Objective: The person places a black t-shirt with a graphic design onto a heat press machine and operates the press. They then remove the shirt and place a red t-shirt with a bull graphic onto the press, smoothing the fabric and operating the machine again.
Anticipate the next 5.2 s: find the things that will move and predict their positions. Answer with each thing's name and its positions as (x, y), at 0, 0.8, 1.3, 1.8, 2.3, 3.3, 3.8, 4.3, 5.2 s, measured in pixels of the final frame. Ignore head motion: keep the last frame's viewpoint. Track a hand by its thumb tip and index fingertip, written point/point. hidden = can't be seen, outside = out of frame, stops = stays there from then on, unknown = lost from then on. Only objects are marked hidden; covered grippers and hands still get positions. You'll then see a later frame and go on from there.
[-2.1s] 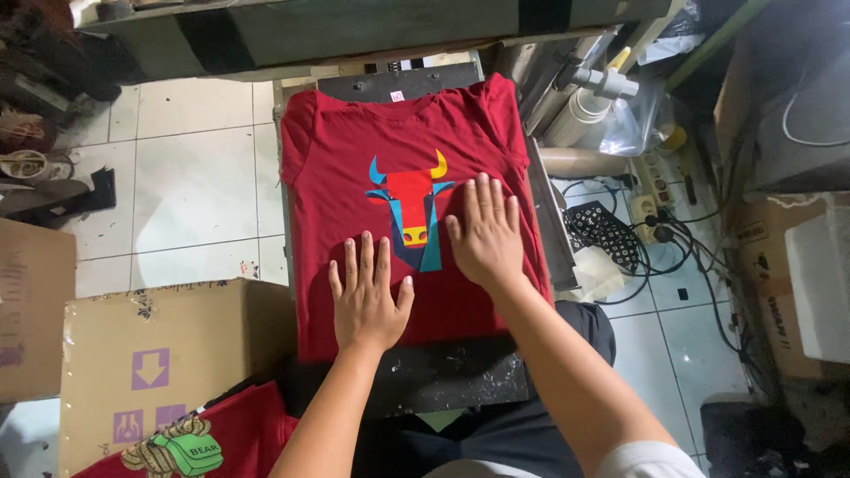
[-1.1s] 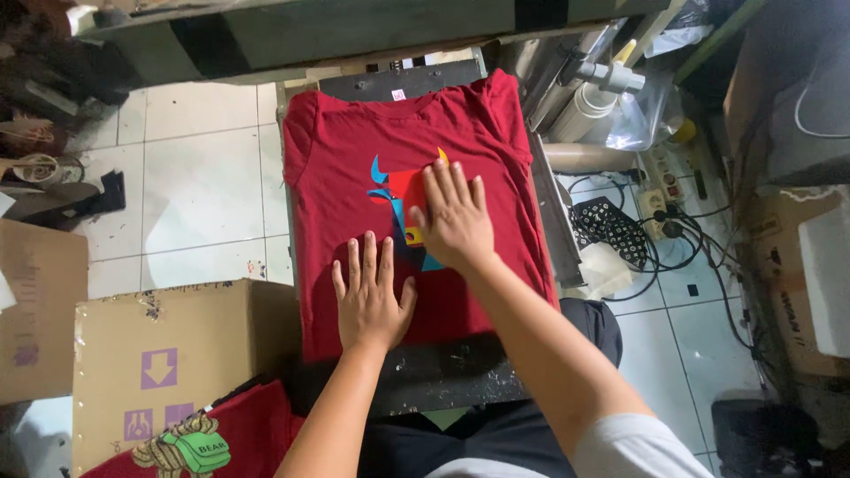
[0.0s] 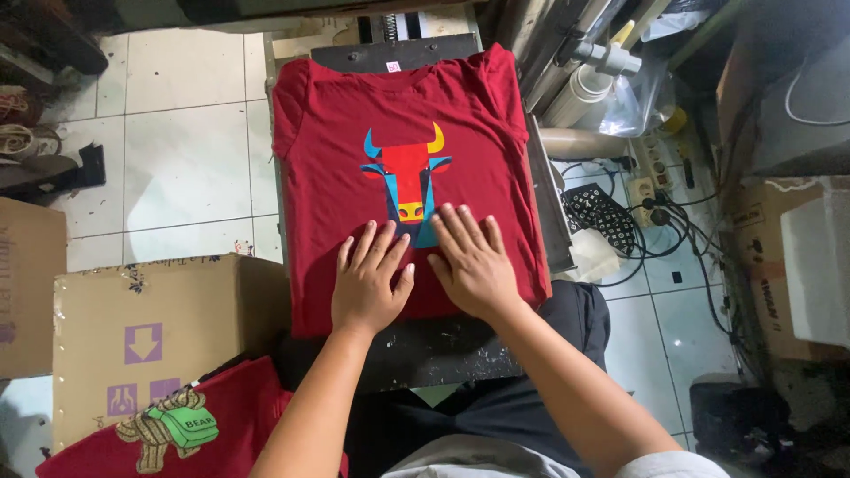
left hand: (409, 268)/(404, 235) (389, 271)/(374, 228) (378, 330)/(374, 288) (377, 330)/(373, 276) (409, 263)/(394, 228) (407, 248)/(396, 231) (403, 231)/(389, 202) (395, 230)/(387, 192) (370, 254)/(345, 213)
right hand: (430, 261)/(434, 219) (431, 293)/(434, 246) (475, 316)/(476, 271) (475, 314)/(473, 268) (436, 265)/(450, 217) (411, 229)/(431, 200) (414, 214)/(428, 188) (407, 227)/(408, 186) (446, 237)/(456, 193)

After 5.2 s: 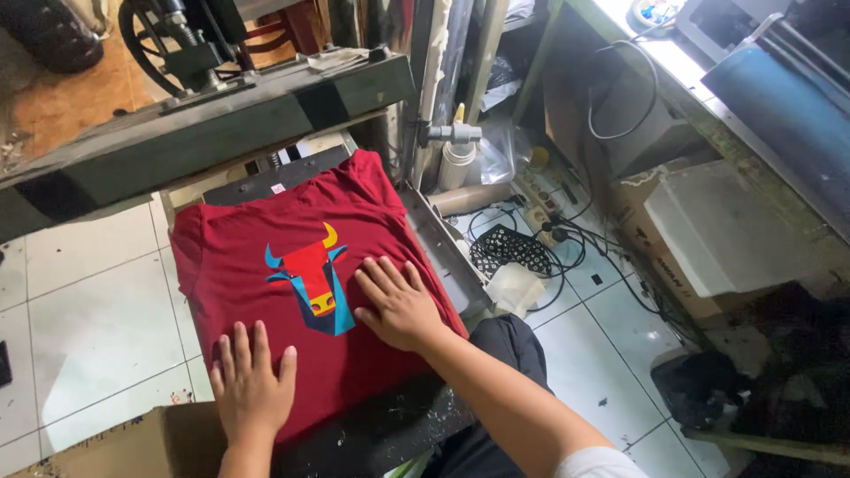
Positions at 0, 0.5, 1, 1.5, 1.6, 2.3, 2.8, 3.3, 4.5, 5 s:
red t-shirt with bull graphic: (316, 287) (316, 292) (319, 290) (320, 293) (323, 294) (321, 291) (318, 290) (319, 306) (330, 322) (329, 331)
left hand: (294, 356)/(260, 325) (303, 347)/(280, 317) (337, 341)/(316, 309) (257, 364)/(232, 344) (230, 359)/(211, 347) (217, 340)/(210, 345) (182, 336)/(165, 323) (182, 377)/(163, 345) (235, 443)/(239, 431) (344, 412)/(332, 394)
right hand: (357, 315)/(354, 275) (355, 331)/(350, 291) (344, 331)/(339, 293) (384, 304)/(383, 276) (410, 290)/(414, 272) (404, 243)/(409, 241) (419, 210)/(420, 204) (434, 255)/(434, 240) (460, 329)/(458, 324) (392, 387)/(387, 366)

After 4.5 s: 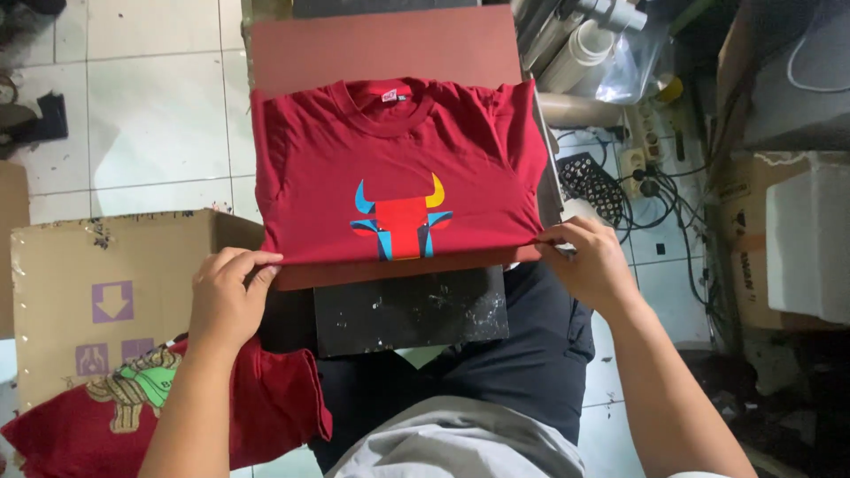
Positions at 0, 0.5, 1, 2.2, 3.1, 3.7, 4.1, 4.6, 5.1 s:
left hand: (273, 270)/(279, 261) (390, 283)/(383, 261) (394, 239)/(390, 236) (386, 236)/(388, 233) (388, 237)/(388, 238) (387, 236)/(388, 237) (389, 236)/(385, 238) (390, 245)/(387, 243) (388, 244)/(385, 236)
right hand: (537, 246)/(537, 240) (445, 278)/(447, 255) (418, 241)/(422, 237) (408, 238)/(408, 233) (413, 238)/(411, 232) (414, 239)/(410, 227) (410, 239)/(411, 231) (415, 247)/(414, 235) (417, 249)/(415, 228)

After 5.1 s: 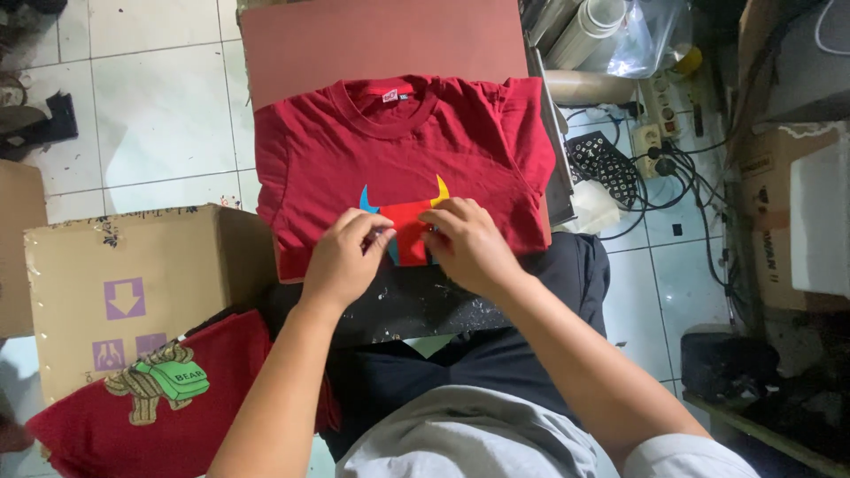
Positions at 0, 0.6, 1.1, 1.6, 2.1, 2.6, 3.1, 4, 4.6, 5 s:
red t-shirt with bull graphic: (402, 181) (402, 185) (405, 190) (408, 189) (415, 244) (408, 225) stops
left hand: (394, 237)/(390, 229) (379, 255)/(370, 216) (341, 274)/(336, 264) (334, 269)/(330, 263) (348, 324)/(345, 321) (407, 169)/(399, 154) (397, 176)/(395, 173) (382, 156)/(380, 153) (398, 171)/(392, 164) (398, 172)/(394, 139)
right hand: (424, 241)/(420, 220) (430, 245)/(435, 194) (501, 251)/(500, 243) (504, 252)/(508, 251) (507, 301)/(511, 301) (410, 180)/(412, 155) (418, 187)/(413, 174) (417, 192)/(407, 150) (414, 185)/(411, 172) (411, 180)/(414, 164)

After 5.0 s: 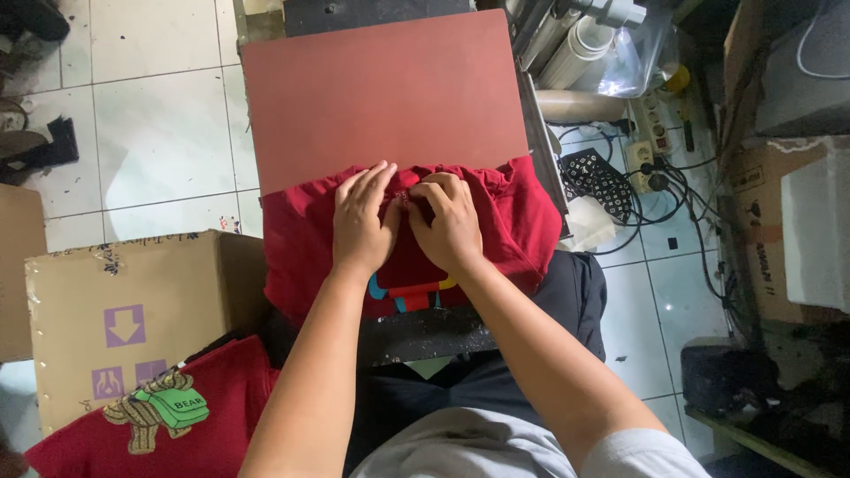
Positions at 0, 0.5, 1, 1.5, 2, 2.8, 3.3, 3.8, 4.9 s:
left hand: (398, 199)/(394, 168) (405, 203)/(393, 190) (400, 200)/(392, 194) (399, 203)/(390, 183) (396, 200)/(394, 179) (400, 202)/(391, 197) stops

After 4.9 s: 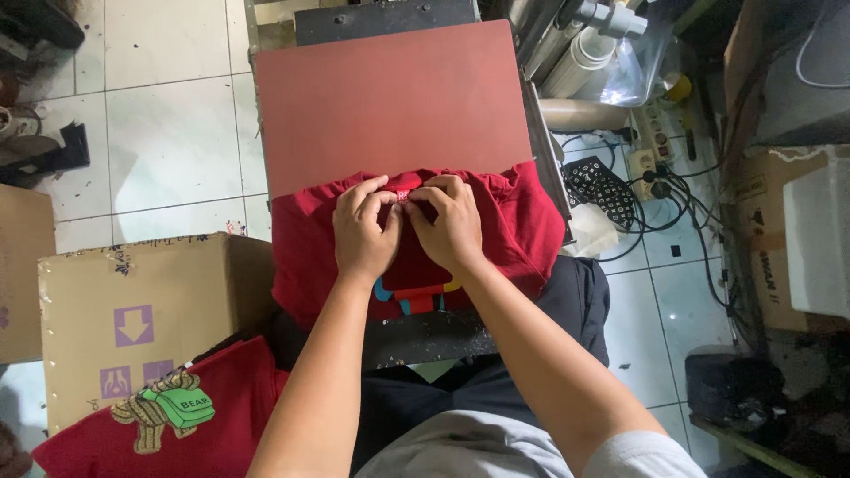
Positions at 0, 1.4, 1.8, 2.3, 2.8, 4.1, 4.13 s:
left hand: (398, 208)/(395, 202) (398, 211)/(396, 205) (398, 211)/(396, 204) (399, 216)/(390, 195) (326, 204)/(309, 183) (391, 215)/(392, 190) (384, 213)/(385, 188)
right hand: (410, 209)/(414, 197) (412, 208)/(417, 203) (414, 207)/(418, 201) (416, 213)/(417, 195) (474, 182)/(482, 179) (442, 218)/(438, 200) (449, 210)/(446, 191)

